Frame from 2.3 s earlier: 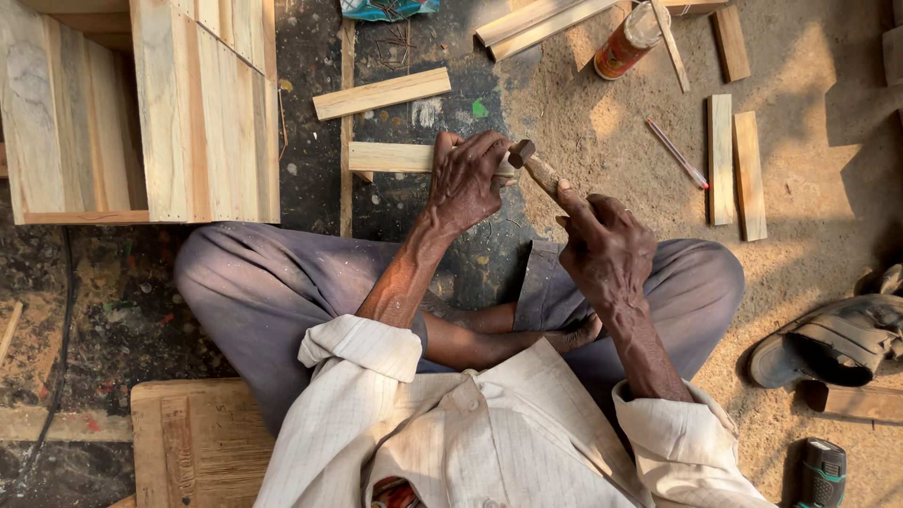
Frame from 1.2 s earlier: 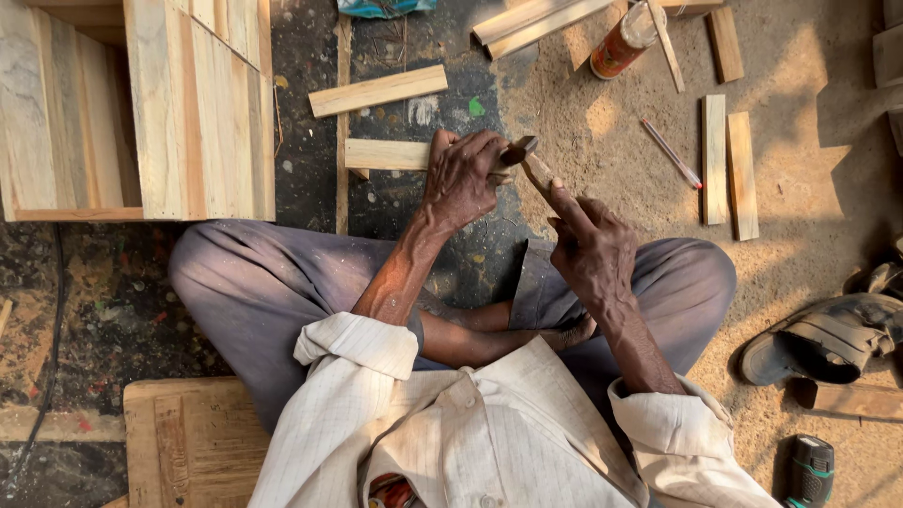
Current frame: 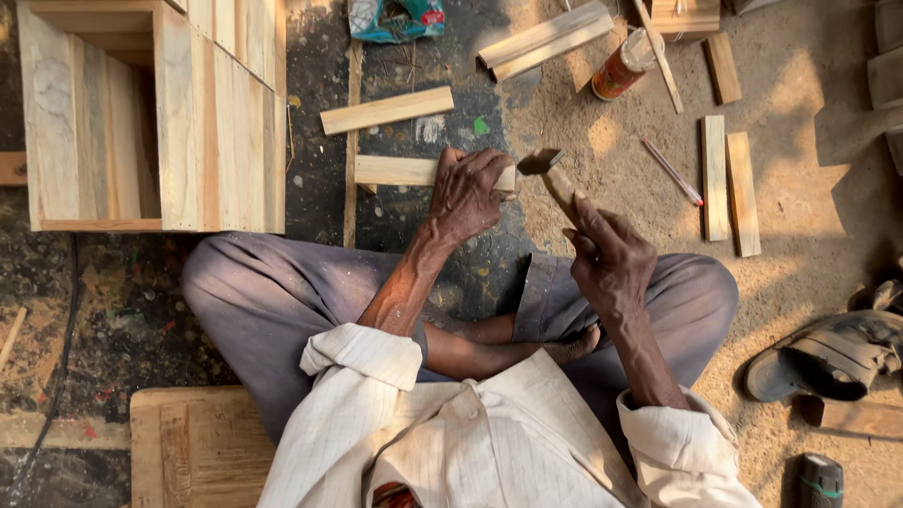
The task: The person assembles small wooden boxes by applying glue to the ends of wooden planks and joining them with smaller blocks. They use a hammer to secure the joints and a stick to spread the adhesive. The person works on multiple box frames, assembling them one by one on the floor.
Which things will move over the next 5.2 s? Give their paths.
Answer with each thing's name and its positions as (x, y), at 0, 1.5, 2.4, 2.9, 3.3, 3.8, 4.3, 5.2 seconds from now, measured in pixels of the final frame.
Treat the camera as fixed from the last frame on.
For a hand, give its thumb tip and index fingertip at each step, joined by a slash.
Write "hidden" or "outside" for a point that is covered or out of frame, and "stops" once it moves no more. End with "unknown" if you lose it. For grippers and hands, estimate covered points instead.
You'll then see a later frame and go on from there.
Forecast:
hammer with wooden handle: (557, 188) (537, 111) (571, 133) (576, 96) (528, 119) (589, 200) (574, 217) (588, 229)
U-shaped wooden frame: (429, 172) (436, 184) (444, 182) (438, 185) (440, 188) (436, 181) (416, 179) (408, 187)
left hand: (496, 188)/(508, 163) (511, 196)/(516, 170) (508, 195)/(520, 169) (497, 200)/(514, 178) (506, 194)/(515, 174) (497, 191)/(513, 164) (483, 202)/(495, 167) (475, 204)/(488, 173)
right hand: (565, 233)/(580, 198) (508, 110)/(518, 102) (564, 132)/(561, 114) (520, 90)/(555, 107) (487, 103)/(508, 111) (563, 198)/(578, 194) (549, 214)/(561, 218) (481, 221)/(486, 183)

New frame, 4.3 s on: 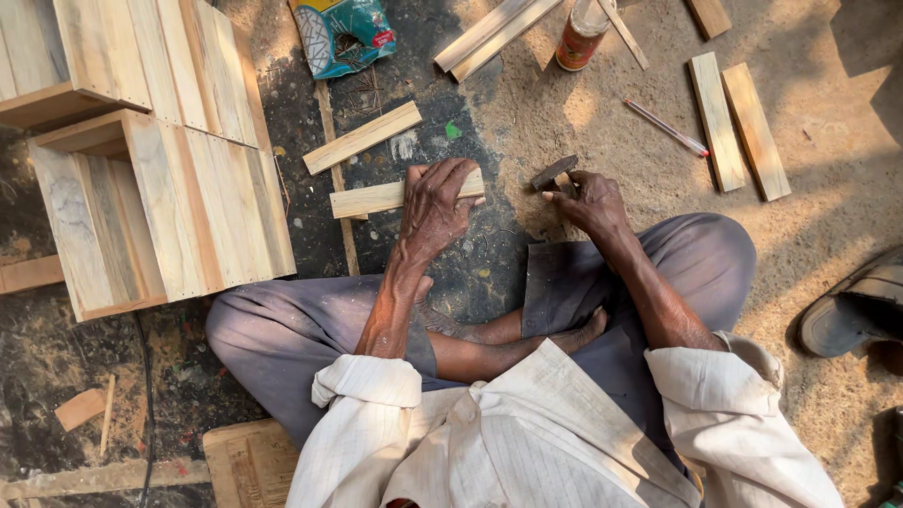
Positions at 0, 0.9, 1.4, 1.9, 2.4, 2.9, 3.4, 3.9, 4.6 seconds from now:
U-shaped wooden frame: (402, 195) (403, 200) (401, 202) (402, 200) (401, 198) (427, 182) (442, 179) (444, 183) (442, 190)
left hand: (474, 201)/(475, 165) (467, 205)/(470, 172) (468, 205)/(469, 172) (461, 206)/(469, 170) (470, 205)/(474, 168) (357, 229)/(329, 187) (392, 207)/(373, 182) (398, 213)/(377, 184) (384, 217)/(374, 188)
right hand: (548, 197)/(564, 196) (482, 218)/(478, 179) (480, 224)/(474, 177) (480, 211)/(473, 163) (484, 207)/(473, 173) (485, 184)/(486, 160) (503, 172)/(506, 158) (509, 170)/(504, 160) (506, 178)/(506, 140)

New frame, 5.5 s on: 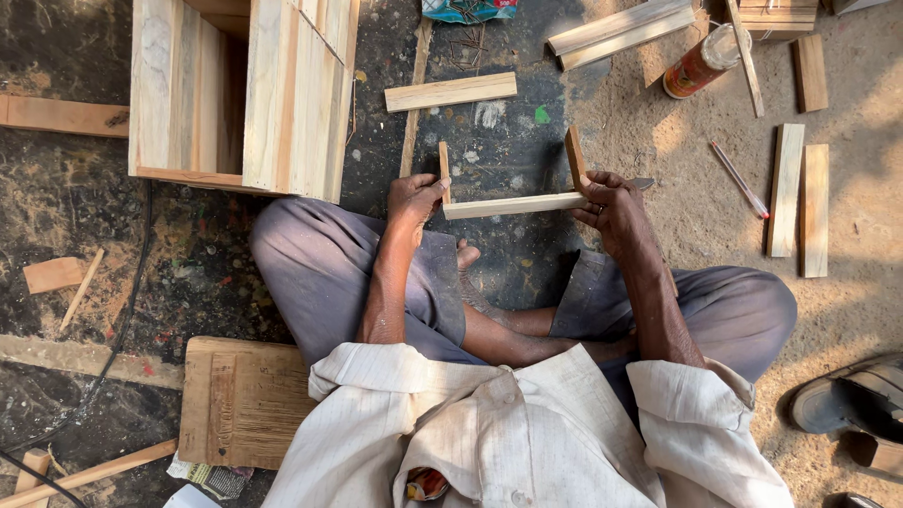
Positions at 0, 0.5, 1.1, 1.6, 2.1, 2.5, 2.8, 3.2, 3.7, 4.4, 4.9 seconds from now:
U-shaped wooden frame: (514, 205) (509, 170) (511, 172) (511, 171) (504, 155) stops
left hand: (447, 182)/(445, 179) (450, 171)/(444, 141) (452, 179)/(444, 151) (452, 174)/(445, 151) (447, 170)/(435, 147) (436, 181)/(400, 141) (467, 239)/(458, 214) (320, 348)/(311, 309) (239, 316)/(230, 219) (433, 44)/(446, 32) (440, 9)/outside
right hand: (588, 183)/(586, 175) (571, 175)/(569, 156) (575, 196)/(592, 155) (567, 199)/(591, 164) (574, 176)/(591, 134) (610, 243)/(635, 192) (619, 215)/(654, 163) (624, 209)/(658, 163) (620, 192)/(650, 140) (603, 178)/(637, 134) (594, 195)/(622, 154)

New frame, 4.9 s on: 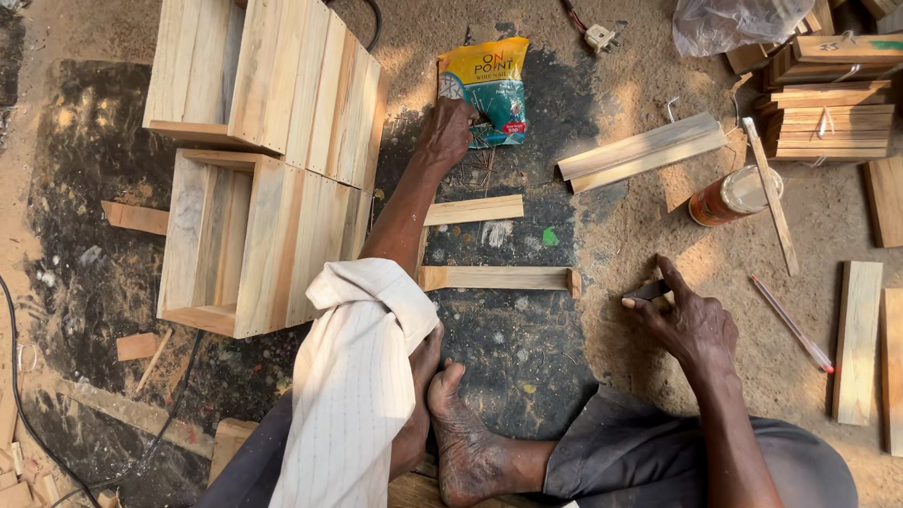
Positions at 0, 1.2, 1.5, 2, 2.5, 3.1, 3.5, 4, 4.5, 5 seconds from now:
light wooden plank: (468, 210) (468, 210) (468, 210) (468, 210) (468, 210) (463, 205) (464, 205) (470, 206) (461, 205) (492, 190)
left hand: (466, 119)/(478, 107) (475, 132)/(472, 122) (475, 159)/(469, 153) (462, 147)/(463, 143) (504, 238)/(513, 235) (475, 210)/(477, 189) (483, 209)/(480, 187) (439, 183)/(440, 174) (483, 208)/(476, 177) (493, 208)/(487, 182)
right hand: (625, 305)/(661, 259) (623, 299)/(655, 259) (623, 296)/(655, 255) (625, 294)/(659, 252) (630, 298)/(661, 250) (585, 297)/(580, 246) (583, 302)/(585, 261) stops

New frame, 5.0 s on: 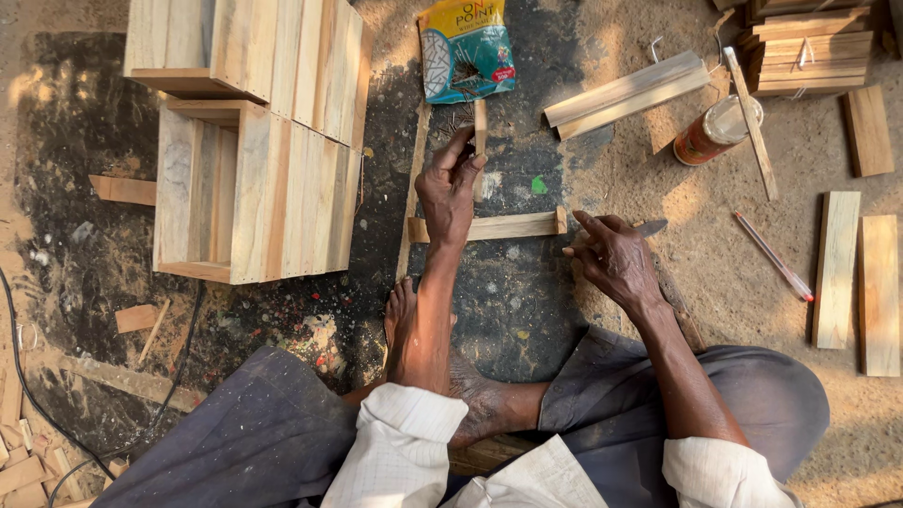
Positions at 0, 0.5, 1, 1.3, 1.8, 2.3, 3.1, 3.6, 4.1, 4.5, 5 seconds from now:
hammer with wooden handle: (666, 289) (666, 289) (666, 289) (666, 289) (666, 289) (666, 289) (666, 289) (652, 273) (647, 279) stops
light wooden plank: (480, 141) (478, 193) (503, 211) (558, 227) (668, 182) (641, 187) (526, 238) (515, 238) (514, 238) (498, 240) (468, 242)
left hand: (482, 160)/(475, 135) (450, 185)/(455, 161) (476, 193)/(483, 179) (535, 207)/(535, 193) (496, 230)/(496, 226) (493, 212)/(490, 208) (488, 237)/(488, 215) (552, 242)/(559, 232) (561, 246)/(562, 243) (540, 241)/(542, 242) (522, 238)/(523, 233)
right hand: (577, 256)/(578, 214) (574, 238)/(583, 209) (557, 273)/(561, 237) (556, 276)/(549, 262) (679, 222)/(663, 200) (642, 237)/(673, 195) (574, 257)/(570, 218) (650, 298)/(675, 241) (645, 295)/(673, 253) (641, 288)/(671, 248) (637, 287)/(663, 248)

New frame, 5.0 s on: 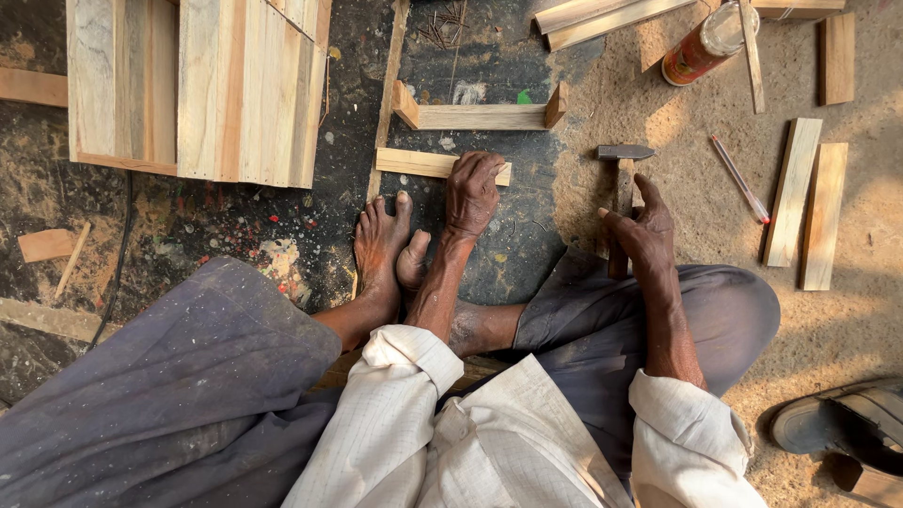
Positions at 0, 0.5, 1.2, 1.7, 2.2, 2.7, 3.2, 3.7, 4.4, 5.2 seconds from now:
hammer with wooden handle: (624, 195) (629, 180) (556, 194) (551, 194) (541, 193) (547, 186) (535, 189) (533, 189) (549, 188) (504, 211)
light wooden plank: (443, 167) (448, 168) (448, 168) (449, 167) (451, 167) (451, 165) (452, 164) (452, 163) (491, 159) (491, 159)
left hand: (498, 165)/(500, 159) (505, 176)/(509, 169) (507, 173)/(508, 163) (503, 178)/(507, 157) (503, 179)/(506, 158) (518, 186)/(504, 157) (514, 179)/(502, 155) (505, 180)/(501, 154) (481, 94)/(484, 74) (457, 53)/(449, 38)
right hand: (609, 215)/(634, 179) (611, 210)/(674, 165) (557, 221)/(589, 164) (554, 219)/(578, 168) (563, 216)/(558, 188) (566, 216)/(568, 179) (555, 217)/(557, 181) (556, 221)/(553, 185) (558, 221)/(570, 185) (518, 246)/(506, 205)

